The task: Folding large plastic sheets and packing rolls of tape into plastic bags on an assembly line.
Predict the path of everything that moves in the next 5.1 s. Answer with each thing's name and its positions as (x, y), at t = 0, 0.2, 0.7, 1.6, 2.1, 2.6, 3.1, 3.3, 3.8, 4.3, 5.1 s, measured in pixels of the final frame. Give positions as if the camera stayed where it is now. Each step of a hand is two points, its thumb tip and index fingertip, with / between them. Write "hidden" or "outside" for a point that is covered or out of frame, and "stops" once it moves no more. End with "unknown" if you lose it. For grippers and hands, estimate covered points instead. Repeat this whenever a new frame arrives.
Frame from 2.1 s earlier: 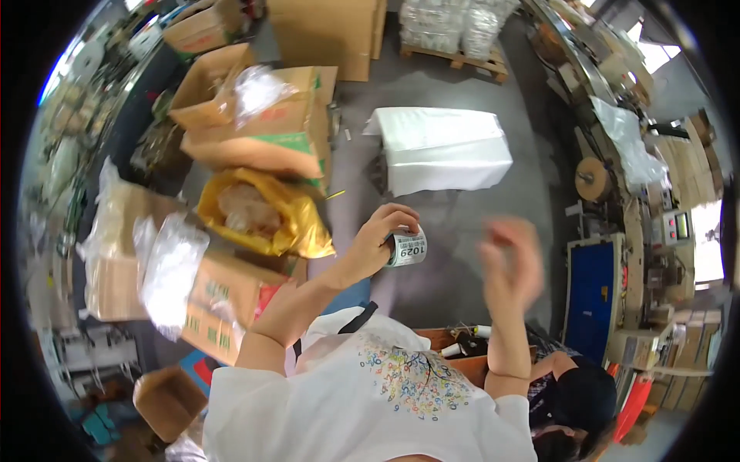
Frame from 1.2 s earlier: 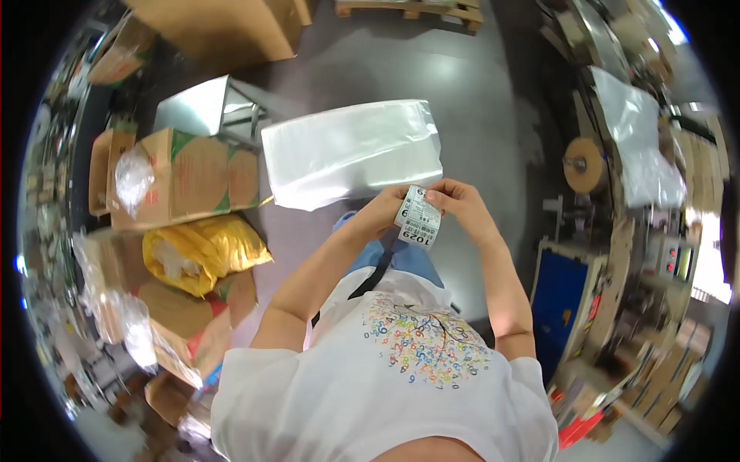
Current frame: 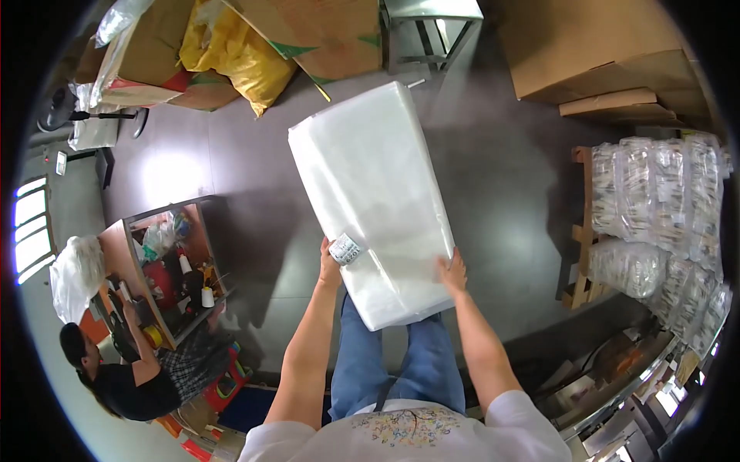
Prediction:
roll of white labels on blue backing: (343, 249) (341, 249) (331, 249) (393, 249) (321, 256) (312, 265) (325, 265) (329, 266) (381, 263) (393, 262) (378, 286)
large clear plastic bag: hidden hidden hidden (402, 194) (402, 194) (402, 194) (382, 195) (394, 197) (285, 214) (353, 280) (353, 280)
white 1029 sticker: hidden hidden hidden (410, 242) (403, 249) (399, 220) (391, 222) (391, 222) hidden hidden hidden
white 1029 sticker: hidden hidden hidden hidden hidden hidden hidden hidden hidden (446, 250) (410, 267)
left hand: (336, 245)/(336, 237) (334, 242)/(336, 236) (330, 243)/(334, 237) (391, 244)/(408, 222) (318, 255)/(322, 243) (305, 261)/(309, 248) (325, 262)/(327, 251) (326, 259)/(327, 246) (366, 251)/(391, 237) (388, 261)/(399, 225) (371, 280)/(403, 250)
right hand: (435, 257)/(454, 249) (428, 266)/(449, 257) (442, 265)/(440, 268) (404, 255)/(408, 238) (400, 257)/(404, 256) (377, 230)/(389, 217) (444, 258)/(433, 268) (445, 259)/(446, 264) (333, 306)/(331, 301) (405, 286)/(415, 270) (387, 293)/(397, 281)

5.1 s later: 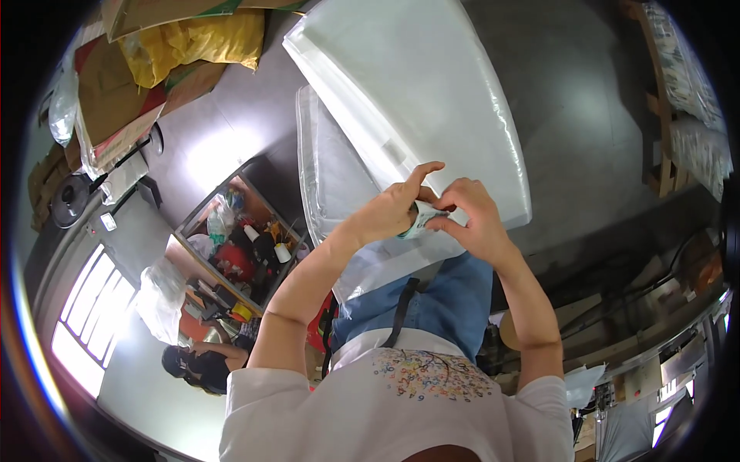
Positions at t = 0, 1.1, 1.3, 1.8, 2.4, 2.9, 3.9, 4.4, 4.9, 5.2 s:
roll of white labels on blue backing: (420, 218) (378, 216) (377, 215) (385, 249) (402, 228) (405, 223) (374, 209) (371, 218) (412, 286) (432, 317)
large clear plastic bag: (416, 104) (416, 104) (416, 104) (420, 90) (373, 228) stops
large clear plastic bag: hidden hidden hidden hidden (422, 104) (422, 104) (422, 104) (422, 104) (414, 94) (454, 89)
white 1029 sticker: (429, 213) (404, 129) (405, 128) (414, 131) hidden hidden hidden hidden hidden hidden
white 1029 sticker: hidden hidden hidden hidden hidden (423, 236) (425, 147) (408, 132) (414, 133) (414, 133)
left hand: (412, 210)/(442, 164) (377, 208)/(384, 199) (374, 208)/(382, 199) (381, 248)/(394, 232) (400, 213)/(419, 198) (416, 217)/(419, 163) (360, 201)/(369, 193) (370, 216)/(378, 208) (415, 301)/(436, 290) (414, 307)/(454, 309)
right hand: (433, 225)/(441, 208) (398, 148)/(402, 139) (417, 141)/(422, 130) (516, 153)/(514, 157) (411, 224)/(405, 213) (419, 235)/(421, 211) (424, 155)/(431, 151) (396, 153)/(394, 133) (508, 146)/(504, 153) (487, 192)/(489, 192)

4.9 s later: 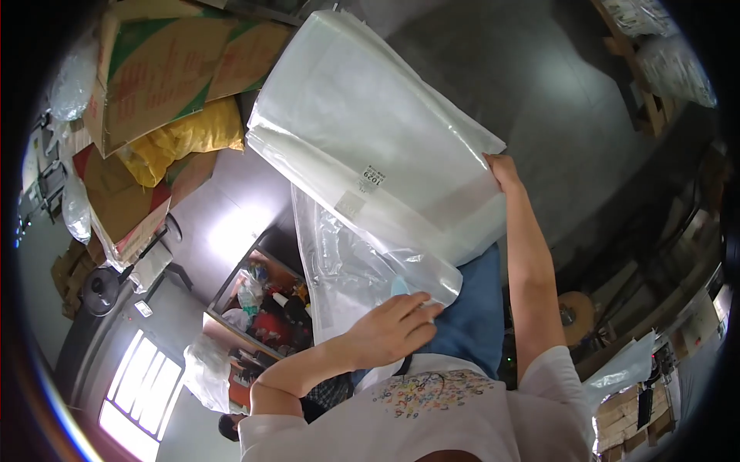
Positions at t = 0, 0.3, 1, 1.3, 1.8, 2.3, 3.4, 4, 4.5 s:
roll of white labels on blue backing: (405, 318) (424, 342) (389, 264) (383, 263) (370, 256) (367, 272) (413, 326) (414, 334) (382, 274)
large clear plastic bag: (376, 139) (389, 128) (347, 273) (347, 273) (347, 273) (347, 273) (347, 273) hidden hidden
large clear plastic bag: hidden hidden (376, 146) (376, 146) (376, 146) (376, 146) (388, 136) (288, 235) (298, 243)
white 1029 sticker: hidden hidden hidden (381, 260) (382, 246) (363, 180) (376, 174) hidden hidden
left hand: (412, 331)/(428, 316) (406, 337)/(442, 330) (372, 260)/(378, 193) (379, 256)/(387, 196) (373, 251)/(368, 197) (361, 286)/(371, 266) (391, 326)/(429, 318) (387, 324)/(425, 314) (365, 267)/(358, 200)
right hand: (482, 153)/(482, 161) (460, 209)/(462, 208) (400, 274)/(390, 247) (397, 271)/(392, 249) (400, 242)/(408, 236) (375, 177)/(378, 167) (493, 153)/(497, 148) (386, 283)/(376, 280) (396, 273)/(382, 254)

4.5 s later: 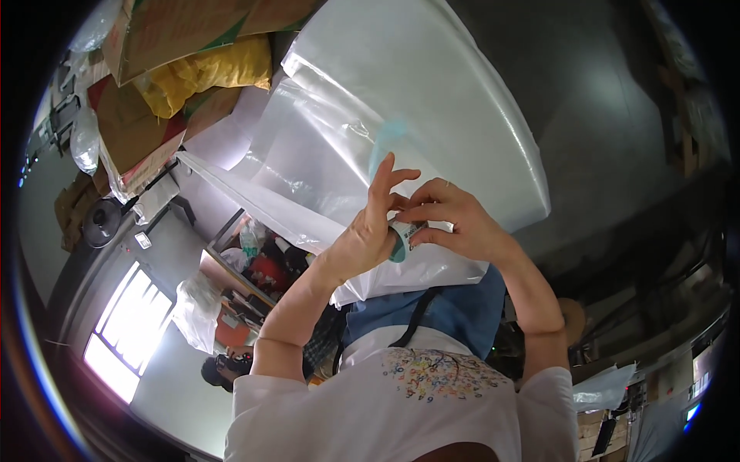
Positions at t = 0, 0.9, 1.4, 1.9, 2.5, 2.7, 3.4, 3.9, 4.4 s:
roll of white labels on blue backing: (402, 239) (400, 310) (403, 300) (454, 320) (480, 330) (437, 231) (432, 222) (429, 220) (392, 229)
large clear plastic bag: (419, 110) (419, 110) (419, 110) (412, 106) (319, 166) (369, 188) stops
white 1029 sticker: hidden (405, 157) (412, 128) (414, 131) hidden hidden hidden hidden hidden
white 1029 sticker: hidden hidden hidden hidden hidden hidden hidden (450, 226) (425, 131)
left hand: (384, 228)/(393, 156) (394, 302)/(407, 307) (389, 291)/(418, 295) (448, 318)/(484, 315) (466, 310)/(491, 312) (427, 227)/(452, 183) (434, 220)/(442, 162) (425, 209)/(437, 157) (382, 223)/(387, 225)
right hand: (416, 241)/(405, 218) (422, 152)/(424, 146) (410, 146)/(409, 130) (517, 133)/(520, 137) (391, 255)/(389, 251) (465, 191)/(460, 182) (444, 235)/(449, 222) (462, 223)/(467, 221) (437, 128)/(444, 124)

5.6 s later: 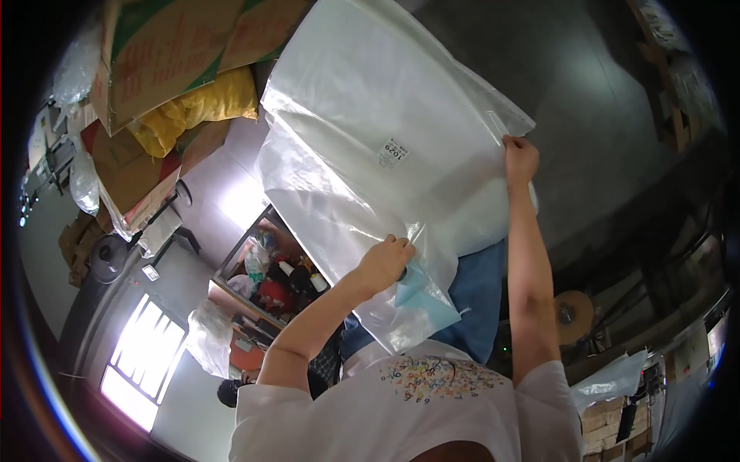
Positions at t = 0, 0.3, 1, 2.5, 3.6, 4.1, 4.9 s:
roll of white labels on blue backing: (406, 274) (435, 340) (418, 210) (421, 219) (425, 251) (433, 263) (439, 284)
large clear plastic bag: (399, 121) (393, 119) (346, 242) (341, 250) stops
large clear plastic bag: hidden hidden (393, 120) (393, 120) (393, 120) (393, 120) (407, 103)
white 1029 sticker: hidden hidden hidden (419, 214) (407, 168) (389, 157) (395, 154)
left hand: (399, 264)/(409, 255) (421, 340)/(451, 317) (410, 212)/(441, 196) (420, 222)/(418, 165) (417, 247)/(428, 243) (423, 261)/(441, 259) (441, 276)/(459, 276)
right hand: (508, 137)/(510, 141) (423, 221)/(428, 221) (355, 319)/(340, 312) (424, 224)/(425, 207) (419, 173)/(428, 168) (401, 156)/(401, 141) (519, 152)/(525, 151)

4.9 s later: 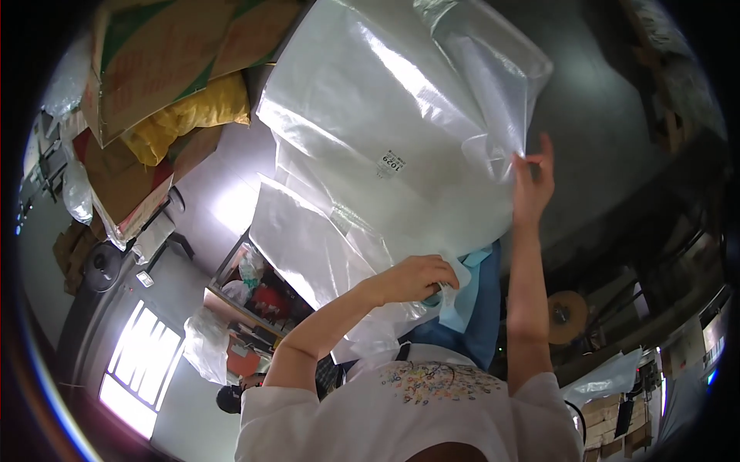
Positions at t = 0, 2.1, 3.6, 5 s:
roll of white labels on blue backing: (436, 293) (390, 218) (422, 291) (414, 225)
large clear plastic bag: (405, 115) (344, 202) (344, 202) hidden
large clear plastic bag: hidden (408, 116) (437, 110) (345, 213)
left hand: (439, 286)/(456, 285) (382, 209)/(382, 202) (419, 296)/(448, 274) (410, 222)/(413, 156)
right hand: (516, 162)/(522, 162) (493, 118)/(497, 119) (510, 170)/(517, 171) (421, 233)/(426, 213)

